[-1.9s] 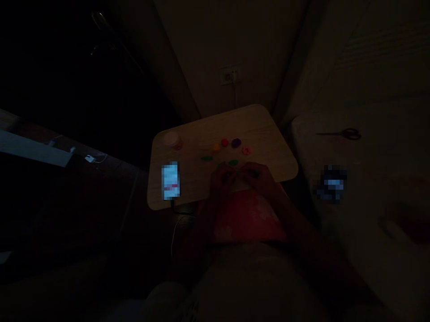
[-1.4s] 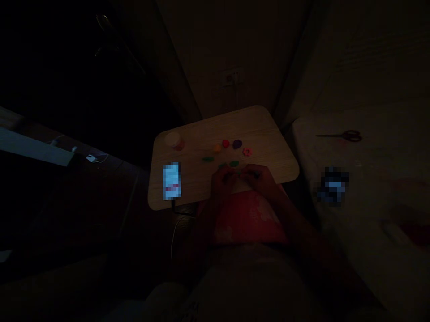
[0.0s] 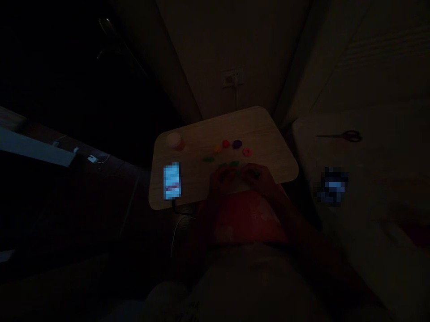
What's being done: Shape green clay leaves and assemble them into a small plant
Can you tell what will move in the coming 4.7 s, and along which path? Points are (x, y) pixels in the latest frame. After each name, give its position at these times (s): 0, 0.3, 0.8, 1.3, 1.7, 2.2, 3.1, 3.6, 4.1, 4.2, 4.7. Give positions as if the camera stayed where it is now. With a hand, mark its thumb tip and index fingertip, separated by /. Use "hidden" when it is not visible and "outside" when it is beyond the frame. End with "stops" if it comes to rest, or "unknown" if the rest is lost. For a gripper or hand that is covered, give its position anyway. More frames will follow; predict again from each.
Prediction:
left hand: (236, 172)/(236, 172) (239, 174)/(236, 177) (240, 173)/(236, 177) (238, 172)/(235, 174) (236, 172)/(234, 175) (238, 173)/(235, 173) (236, 172)/(232, 170) (242, 178)/(239, 171) stops

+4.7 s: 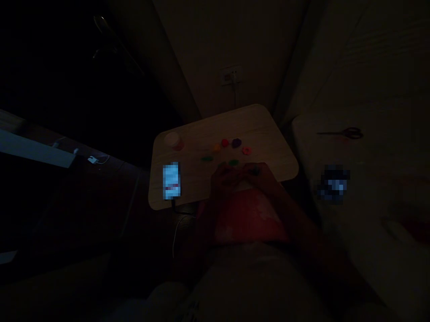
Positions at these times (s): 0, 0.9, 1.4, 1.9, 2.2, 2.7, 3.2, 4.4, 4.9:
left hand: (243, 178)/(242, 173) (244, 179)/(244, 174) (244, 179)/(242, 176) (245, 180)/(243, 172) (244, 179)/(241, 176) (244, 179)/(242, 175) (240, 174)/(236, 176) (234, 169)/(233, 175) (236, 170)/(232, 176)

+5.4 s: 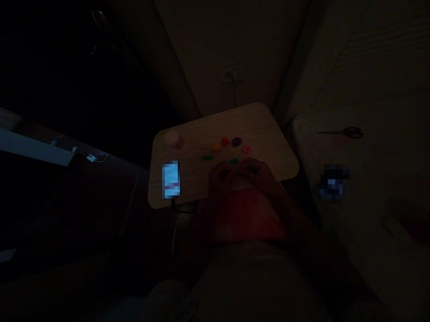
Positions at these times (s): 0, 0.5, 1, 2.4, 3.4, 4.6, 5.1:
left hand: (236, 170)/(233, 174) (235, 170)/(232, 173) (233, 168)/(231, 173) (239, 175)/(237, 170) (244, 177)/(243, 173) (241, 180)/(245, 173) (244, 185)/(247, 174)
right hand: (239, 171)/(241, 173) (240, 171)/(242, 173) (240, 170)/(242, 172) (241, 170)/(243, 171) (238, 175)/(240, 176) (249, 165)/(254, 167) (255, 169)/(252, 170)

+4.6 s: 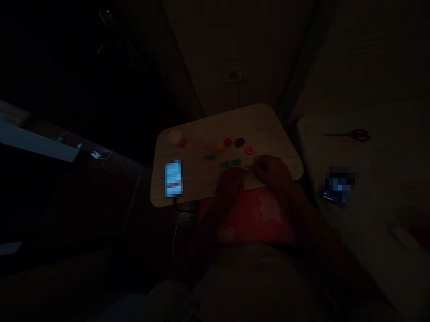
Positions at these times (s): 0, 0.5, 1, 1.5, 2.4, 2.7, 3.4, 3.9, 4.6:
right hand: (252, 165)/(257, 168) (258, 170)/(254, 171) (254, 174)/(249, 174) (251, 175)/(247, 174) (250, 175)/(248, 177) (254, 172)/(251, 172) (253, 174)/(248, 173) (253, 175)/(249, 175) (261, 167)/(257, 164)

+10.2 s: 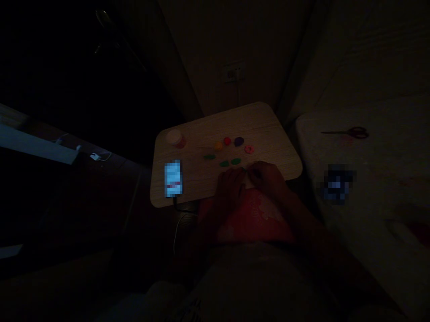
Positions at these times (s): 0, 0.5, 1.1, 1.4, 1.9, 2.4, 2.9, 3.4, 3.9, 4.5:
small blue-green sculpting tool: (249, 170) (248, 170) (248, 169) (248, 169) (250, 165) (250, 164) (253, 161) (256, 161) hidden hidden
left hand: (244, 185)/(247, 173) (244, 185)/(246, 174) (243, 185)/(246, 174) (243, 186)/(246, 173) (245, 185)/(248, 172) (245, 185)/(247, 172) (242, 182)/(243, 166) (241, 174)/(243, 169) (244, 174)/(242, 173) (244, 170)/(242, 173)
right hand: (250, 173)/(247, 173) (250, 172)/(247, 172) (251, 171)/(247, 171) (251, 171)/(248, 172) (256, 167)/(252, 166) (255, 166)/(252, 166) (256, 165)/(251, 162) (259, 164)/(255, 163) (248, 171)/(248, 173) (247, 169)/(247, 171)

